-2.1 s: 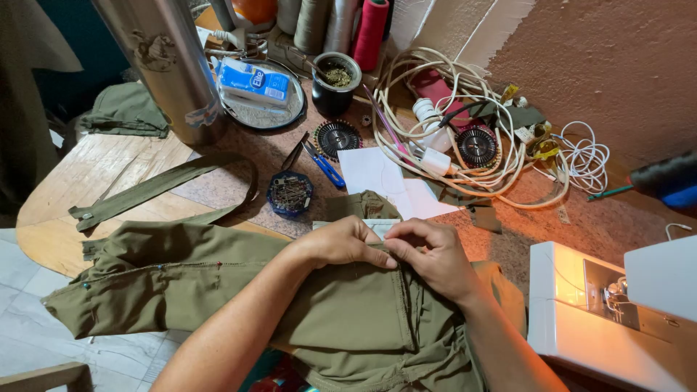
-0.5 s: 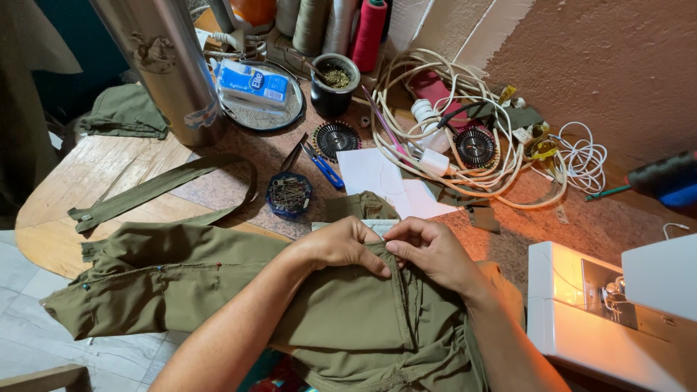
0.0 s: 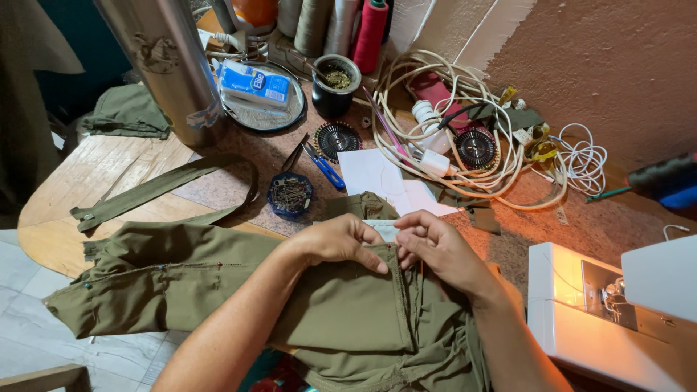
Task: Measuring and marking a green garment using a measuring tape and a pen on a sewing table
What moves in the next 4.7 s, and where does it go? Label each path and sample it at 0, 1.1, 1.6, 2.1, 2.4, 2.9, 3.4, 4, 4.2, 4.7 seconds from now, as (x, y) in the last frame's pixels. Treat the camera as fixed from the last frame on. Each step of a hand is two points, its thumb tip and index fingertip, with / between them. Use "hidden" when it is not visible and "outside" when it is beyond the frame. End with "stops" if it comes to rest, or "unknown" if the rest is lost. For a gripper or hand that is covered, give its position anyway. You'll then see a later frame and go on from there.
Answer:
left hand: (388, 272)/(386, 263) (363, 283)/(363, 274) (285, 267)/(289, 266) (236, 288)/(232, 290) stops
right hand: (401, 238)/(393, 225) (387, 270)/(389, 280) (403, 326)/(396, 316) (381, 359)/(379, 352) (382, 359)/(380, 354) (380, 361)/(382, 357) (380, 360)/(380, 357) (386, 345)/(381, 329) (384, 346)/(378, 337) (387, 347)/(381, 337)

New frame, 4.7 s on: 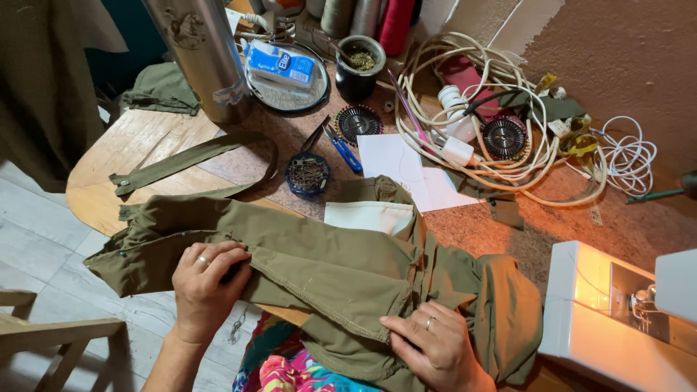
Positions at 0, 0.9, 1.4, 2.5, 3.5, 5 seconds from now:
olive green garment: (343, 281) (400, 266) (345, 265) (346, 277) (328, 274) (338, 303)
right hand: (389, 328)/(384, 317) (415, 313)/(417, 307) (412, 312)/(413, 305) (456, 313)/(472, 299) (352, 343)/(348, 309) (651, 311)/(622, 295)

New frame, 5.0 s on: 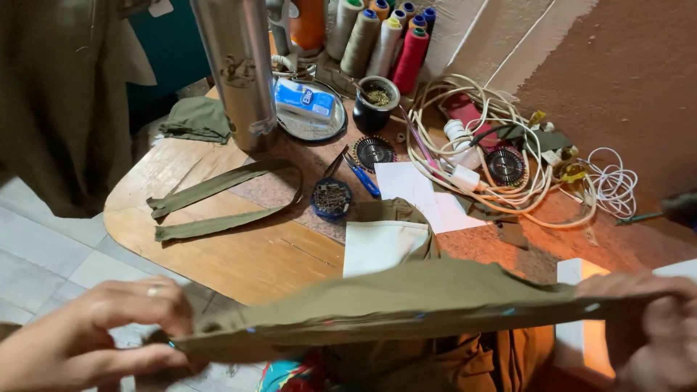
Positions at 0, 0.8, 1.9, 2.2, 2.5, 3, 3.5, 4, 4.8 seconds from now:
olive green garment: (403, 305) (430, 296) (444, 294) (449, 296) (449, 309) (453, 304) (450, 300) (449, 302) (448, 310)
left hand: (179, 359)/(182, 359) (362, 348)/(371, 337) (413, 349)/(415, 338) (423, 357)/(416, 345) (411, 377)/(403, 366) (407, 350)/(412, 346) (391, 353)/(397, 343) (371, 336)/(385, 332) (384, 342)/(386, 332)
right hand: (664, 307)/(638, 295) (403, 334)/(406, 331) (435, 355)/(438, 321) (425, 357)/(412, 321) (443, 343)/(433, 332) (414, 386)/(424, 354) (399, 371)/(413, 350) (380, 372)/(401, 371) (427, 361)/(427, 352)

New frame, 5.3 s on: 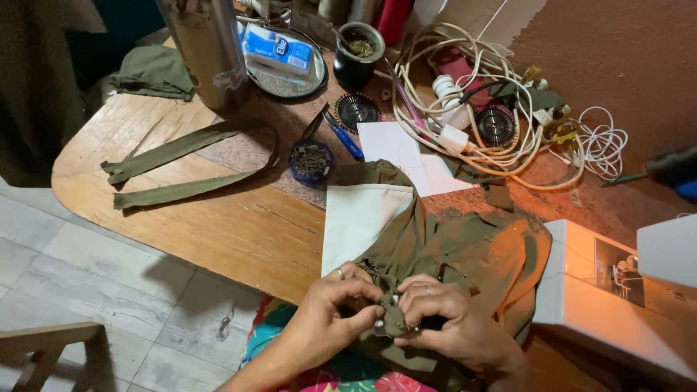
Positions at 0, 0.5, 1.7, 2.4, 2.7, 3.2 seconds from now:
left hand: (383, 310)/(384, 302) (365, 303)/(369, 299) (388, 304)/(392, 306) (393, 317)/(383, 306) (392, 320)/(381, 313) (396, 322)/(381, 326)
right hand: (391, 344)/(411, 335) (398, 320)/(400, 313) (413, 319)/(401, 281) (395, 296)/(398, 294) (391, 331)/(409, 307) (406, 330)/(424, 312)

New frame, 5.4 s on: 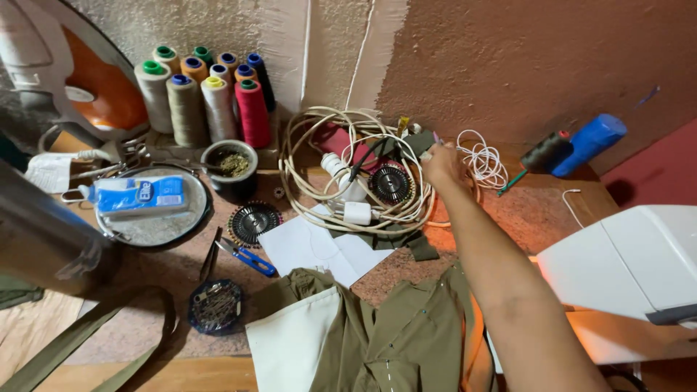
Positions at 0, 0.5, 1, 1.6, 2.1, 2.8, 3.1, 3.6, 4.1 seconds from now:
olive green garment: hidden hidden (375, 386) (384, 386) (381, 386) outside outside outside outside
yellow measuring tape: (430, 152) (434, 134) (400, 198) (354, 284) (350, 264) (340, 293) (341, 311) (343, 301) (339, 305)
pink pen: (438, 139) (416, 89) (405, 125) (389, 176) (456, 256) (478, 385) outside outside outside
right hand: (423, 157)/(431, 149) (432, 44)/(438, 49) unknown

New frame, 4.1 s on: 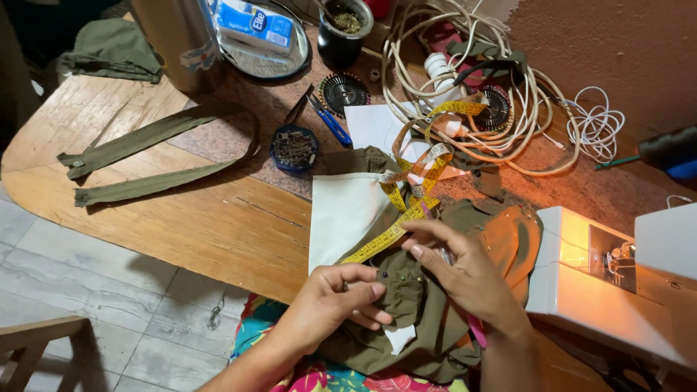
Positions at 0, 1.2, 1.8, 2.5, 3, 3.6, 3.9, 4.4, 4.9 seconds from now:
olive green garment: (419, 278) (417, 275) (414, 276) (414, 278) (413, 279) (413, 278) (411, 277) (405, 278) (406, 278)
pink pen: (463, 299) (450, 312) (446, 291) (441, 284) (439, 282) (434, 278) (430, 285) (438, 287) (437, 295)
left hand: (381, 289)/(381, 283) (382, 289)/(386, 288) (381, 287)/(384, 289) (379, 285)/(385, 282) (380, 292)/(384, 287) (390, 313)/(377, 282) (388, 313)/(368, 295) (379, 309)/(376, 300) (376, 303)/(373, 315)
right hand: (413, 247)/(400, 228) (417, 298)/(408, 286) (400, 280)/(401, 256) (393, 283)/(395, 256) (393, 279)/(395, 254) (392, 307)/(389, 260) (391, 305)/(383, 267) (397, 301)/(394, 267) (396, 311)/(392, 266)

